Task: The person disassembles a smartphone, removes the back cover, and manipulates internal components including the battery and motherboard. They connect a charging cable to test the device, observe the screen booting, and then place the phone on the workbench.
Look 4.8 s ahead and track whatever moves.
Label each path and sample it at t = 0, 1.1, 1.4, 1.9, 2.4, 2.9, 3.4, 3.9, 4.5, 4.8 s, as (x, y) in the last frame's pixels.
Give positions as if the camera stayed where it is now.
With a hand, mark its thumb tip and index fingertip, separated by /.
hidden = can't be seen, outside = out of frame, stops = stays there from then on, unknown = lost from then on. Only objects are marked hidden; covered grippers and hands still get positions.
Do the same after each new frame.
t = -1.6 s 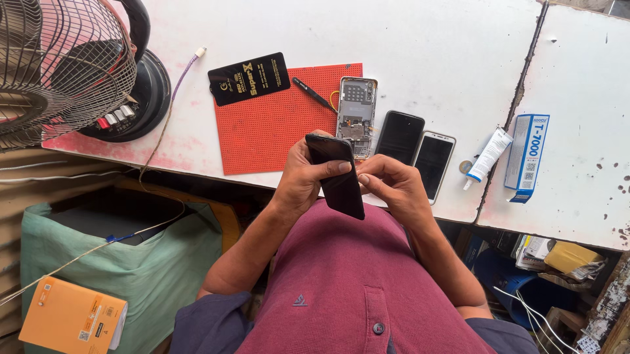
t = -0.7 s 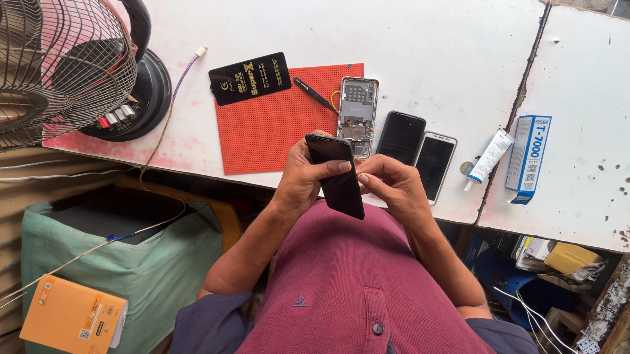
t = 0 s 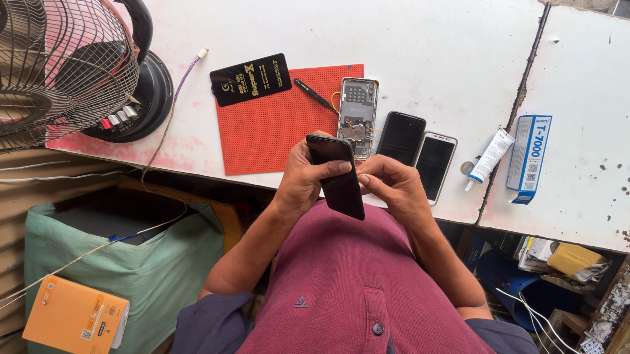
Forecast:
black smartphone with back cover removed: (337, 177) (321, 186) (296, 218) (295, 202) (296, 193) (298, 185) (300, 180) (294, 178) (296, 178) (304, 170)
left hand: (345, 163)/(337, 150) (313, 175)/(307, 154) (270, 188)/(273, 196) (249, 202)/(265, 164) (275, 188)/(269, 167) (273, 175)/(267, 154) (279, 170)/(273, 152) (288, 166)/(265, 144) (292, 168)/(268, 145) (311, 186)/(285, 152)
right hand: (363, 176)/(358, 175) (351, 177)/(341, 178) (330, 221)/(317, 207) (334, 220)/(328, 200) (332, 215)/(330, 195) (345, 204)/(333, 185) (338, 201)/(331, 183) (342, 207)/(328, 178) (342, 202)/(330, 178) (346, 198)/(337, 171)

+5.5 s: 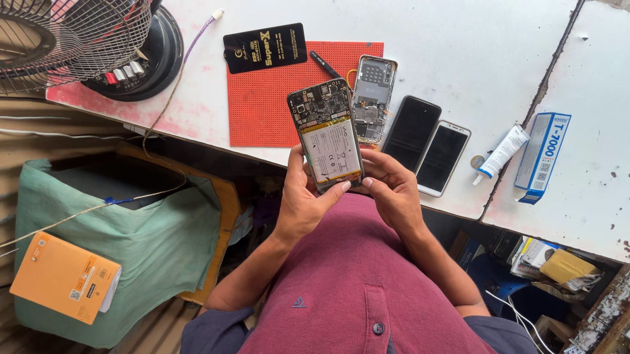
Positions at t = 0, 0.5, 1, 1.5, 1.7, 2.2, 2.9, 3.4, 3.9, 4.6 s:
black smartphone with back cover removed: (326, 136) (330, 137) (338, 135) (340, 134) (340, 133) (346, 130) (354, 161) (366, 174) (377, 169) (367, 176)
left hand: (346, 185)/(320, 143) (350, 186)/(324, 145) (356, 185)/(327, 139) (360, 183)/(329, 134) (360, 180)/(331, 134) (360, 181)/(334, 133) (352, 178)/(342, 142) (363, 185)/(360, 159) stops
right hand: (366, 181)/(359, 150) (365, 180)/(362, 151) (372, 179)/(364, 147) (374, 179)/(359, 147) (374, 178)/(359, 146) (371, 178)/(362, 145) (376, 182)/(387, 150) (377, 175)/(391, 164) (382, 173)/(392, 165) (379, 176)/(388, 169)

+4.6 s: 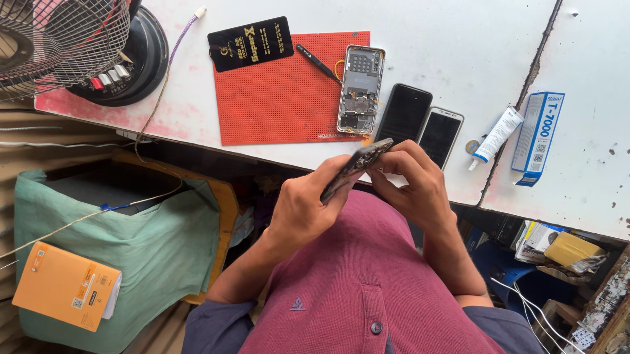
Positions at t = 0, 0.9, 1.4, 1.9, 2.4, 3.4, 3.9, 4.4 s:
black smartphone with back cover removed: (355, 170) (351, 179) (307, 170) (290, 185) (306, 207) (311, 211) (314, 217) (316, 218)
black tweezers: (319, 63) (319, 63) (319, 63) (310, 59) (323, 235) (328, 217) (341, 210) (350, 204)
left hand: (352, 182)/(351, 154) (350, 185)/(346, 141) (298, 163)/(298, 132) (279, 183)/(279, 149) (302, 197)/(308, 154) (311, 201)/(321, 160) (316, 203)/(333, 165) (318, 204)/(334, 163)
right hand: (369, 169)/(377, 162) (382, 163)/(396, 152) (388, 127)/(397, 113) (326, 71)/(320, 49) (343, 213)/(353, 204) (339, 202)/(351, 197) (346, 203)/(360, 194) (351, 198)/(365, 188)

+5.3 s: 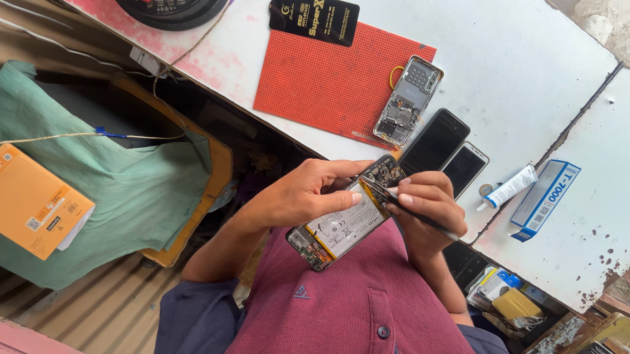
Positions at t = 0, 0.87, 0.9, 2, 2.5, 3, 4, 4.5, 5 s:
black smartphone with back cover removed: (345, 212) (353, 197) (353, 197) (336, 169) (374, 177) (397, 196) (348, 176) (347, 189) (353, 182)
black tweezers: (413, 210) (491, 198) (493, 196) (366, 99) (373, 101) stops
left hand: (357, 199)/(381, 167) (354, 178)/(374, 155) (354, 177)/(372, 154) (327, 164)/(330, 125) (362, 185)/(373, 155) (364, 200)/(389, 181) (326, 145)/(371, 98) (338, 167)/(369, 124) (339, 170)/(346, 137)
right hand: (381, 204)/(403, 197) (490, 200)/(492, 187) (497, 196)/(496, 183) (367, 129)/(371, 107) (386, 179)/(407, 145) (395, 199)/(418, 171) (368, 195)/(354, 174) (365, 201)/(341, 184) (382, 192)/(374, 180)

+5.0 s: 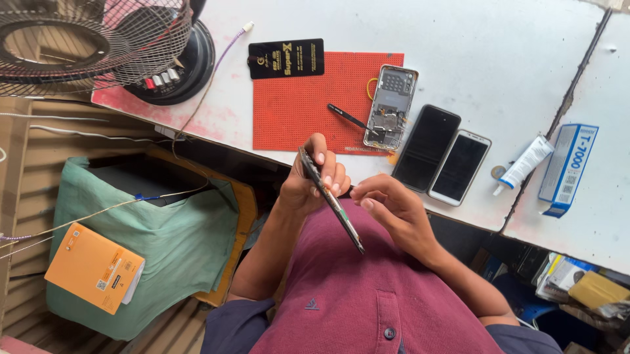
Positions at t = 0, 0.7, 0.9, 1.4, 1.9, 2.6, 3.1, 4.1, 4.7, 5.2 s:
left hand: (316, 192)/(317, 161) (350, 192)/(339, 165) (350, 192)/(339, 164) (349, 188)/(337, 160) (349, 187)/(337, 161) (349, 187)/(337, 161) (349, 185)/(338, 160) (348, 182)/(338, 160) stops

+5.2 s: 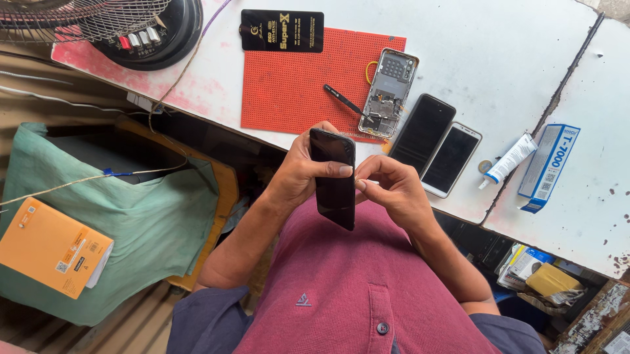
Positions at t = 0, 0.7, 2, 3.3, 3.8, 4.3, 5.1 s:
black smartphone with back cover removed: (334, 178) (332, 178) (299, 151) (285, 109) hidden hidden (289, 216)
white charging cable: hidden hidden hidden hidden (196, 146) (240, 126) (237, 142)
left hand: (347, 168)/(338, 146) (345, 168)/(337, 143) (240, 156)/(242, 152) (251, 102)/(247, 96) (235, 155)/(237, 156) (254, 130)/(250, 131) (286, 162)/(289, 157)
right hand: (359, 183)/(358, 182) (357, 181)/(357, 180) (307, 167)/(300, 147) (296, 111)/(297, 94) unknown

